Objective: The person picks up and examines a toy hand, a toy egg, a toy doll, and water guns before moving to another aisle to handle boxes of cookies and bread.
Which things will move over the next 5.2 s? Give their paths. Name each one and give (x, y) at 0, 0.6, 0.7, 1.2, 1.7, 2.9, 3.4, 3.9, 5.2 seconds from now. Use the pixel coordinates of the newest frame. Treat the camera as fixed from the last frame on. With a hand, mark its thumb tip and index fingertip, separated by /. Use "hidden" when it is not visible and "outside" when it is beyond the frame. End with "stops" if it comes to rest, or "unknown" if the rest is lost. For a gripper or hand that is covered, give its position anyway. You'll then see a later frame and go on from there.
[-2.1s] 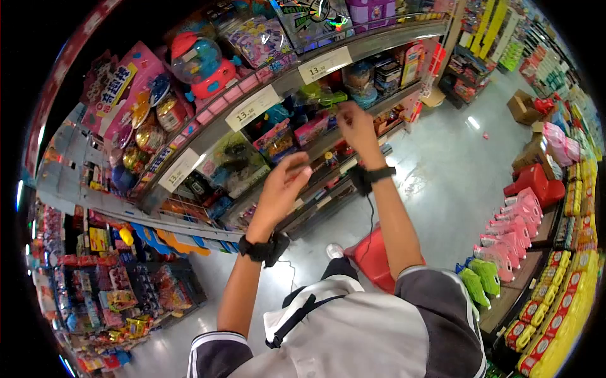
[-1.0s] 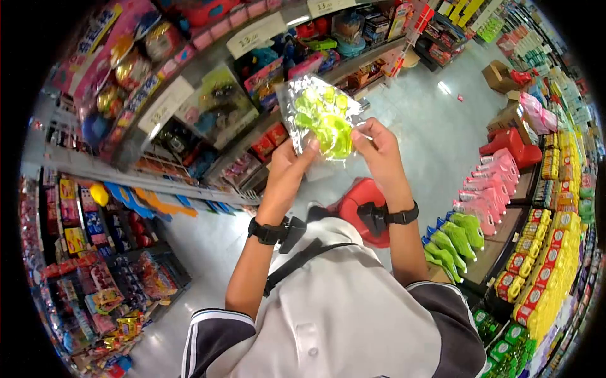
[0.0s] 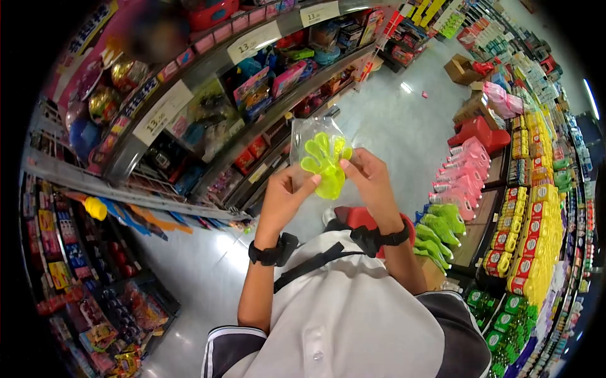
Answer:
green toy hand in clear bag: (324, 161) (378, 97) (380, 91) (382, 78) (381, 74) (378, 97) (353, 73) (302, 39) hidden
left hand: (317, 175)/(315, 172) (362, 99)/(361, 101) (366, 92)/(367, 97) (380, 86)/(370, 82) (379, 92)/(362, 82) (379, 108)/(360, 96) (354, 89)/(348, 89) (333, 77)/(316, 77) (285, 19)/outside
right hand: (342, 164)/(340, 158) (388, 96)/(383, 98) (389, 90)/(385, 92) (389, 89)/(384, 87) (391, 93)/(391, 89) (393, 116)/(386, 110) (361, 77)/(356, 74) (303, 42)/(303, 37) outside

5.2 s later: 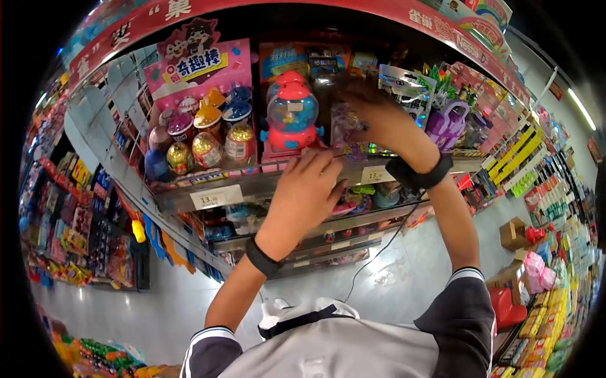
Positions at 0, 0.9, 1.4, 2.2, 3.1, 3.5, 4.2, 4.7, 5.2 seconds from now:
left hand: (338, 184)/(342, 161) (373, 173)/(369, 152) (364, 179)/(363, 155) (204, 176)/(193, 144) (190, 197)/(159, 170) (184, 203)/(145, 182) (185, 211)/(151, 188) (186, 210)/(149, 188) (185, 206)/(145, 184)
right hand: (356, 131)/(340, 97) (404, 154)/(409, 144) (390, 154)/(393, 142) (218, 155)/(207, 137) (174, 158)/(164, 138) (145, 166)/(133, 153) (145, 165)/(136, 150) (148, 167)/(136, 151) (145, 162)/(140, 150)

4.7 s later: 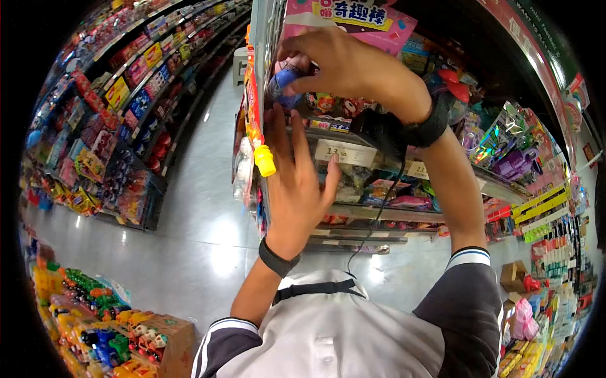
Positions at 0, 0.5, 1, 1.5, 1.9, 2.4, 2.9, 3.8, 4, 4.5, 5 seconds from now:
pink and white toy doll: hidden hidden hidden hidden hidden hidden hidden (301, 42) (308, 26) (355, 31) (393, 91)
left hand: (331, 155)/(295, 112) (330, 150)/(294, 104) (336, 139)/(302, 89) (336, 140)/(307, 91) stops
right hand: (293, 87)/(282, 62) (286, 80)/(280, 64) (298, 63)/(286, 43) (273, 59)/(287, 42) (292, 64)/(288, 46) (291, 63)/(282, 51) (282, 63)/(291, 45) (309, 45)/(282, 40) (324, 31)/(302, 10) (386, 34)/(371, 15) (436, 62)/(407, 70)

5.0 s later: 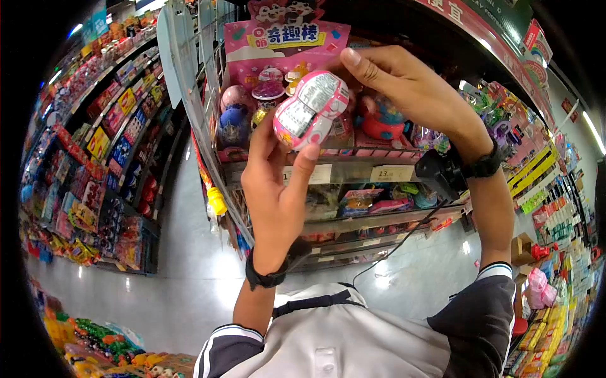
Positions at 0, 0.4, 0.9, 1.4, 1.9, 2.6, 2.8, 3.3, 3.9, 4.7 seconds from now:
pink and white toy doll: (311, 110) (311, 116) (311, 136) (313, 150) (313, 81) (239, 73) (240, 77) hidden hidden hidden
left hand: (313, 138)/(282, 108) (266, 135)/(316, 129) (254, 146)/(311, 143) (312, 171)/(304, 146) (292, 152)/(278, 123) (280, 158)/(264, 127) (282, 157)/(263, 126) (298, 173)/(288, 151) (464, 265)/(459, 244) (462, 250)/(463, 234)
right hand: (337, 68)/(324, 84) (342, 100)/(311, 73) (347, 133)/(321, 96) (341, 201)/(334, 142) (320, 84)/(299, 47) (236, 84)/(231, 66) (241, 82)/(239, 67) (278, 72)/(272, 61) (468, 206)/(469, 192) (480, 202)/(484, 191)

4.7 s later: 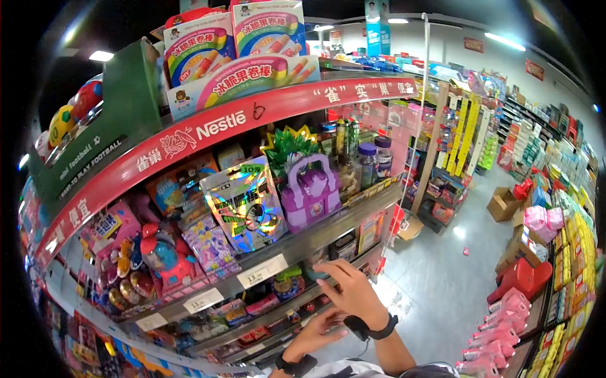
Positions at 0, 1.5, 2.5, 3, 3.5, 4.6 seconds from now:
left hand: (347, 331)/(347, 309) (381, 268)/(374, 261) (336, 294)/(319, 286) (315, 264)/(300, 249) stops
right hand: (320, 282)/(318, 268) (398, 260)/(394, 254) (348, 276)/(342, 268) (315, 247)/(312, 236) (313, 251)/(316, 241) (347, 245)/(345, 237)

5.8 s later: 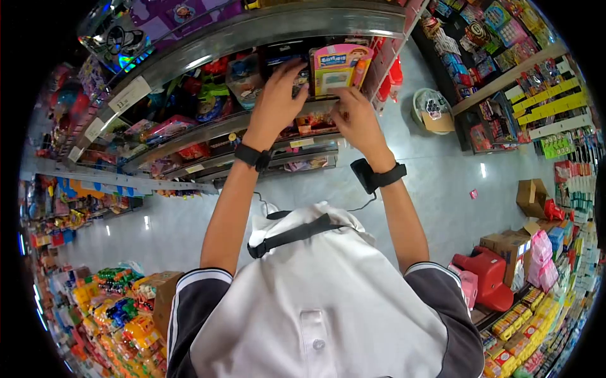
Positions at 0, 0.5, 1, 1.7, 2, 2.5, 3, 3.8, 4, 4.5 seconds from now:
left hand: (308, 82)/(306, 62) (323, 62)/(321, 40) (275, 158)/(275, 143) (248, 203)/(243, 191) (232, 216)/(228, 203) (187, 213)/(184, 201) (178, 205)/(177, 196) (276, 182)/(273, 167) (290, 185)/(285, 173) (308, 156)/(301, 147)
right hand: (334, 110)/(332, 93) (361, 103)/(363, 81) (350, 144)/(347, 127) (301, 161)/(294, 151) (288, 173)/(280, 163) (238, 193)/(235, 181) (223, 196)/(223, 185) (318, 172)/(317, 158) (326, 167)/(323, 154) (328, 126)/(328, 116)

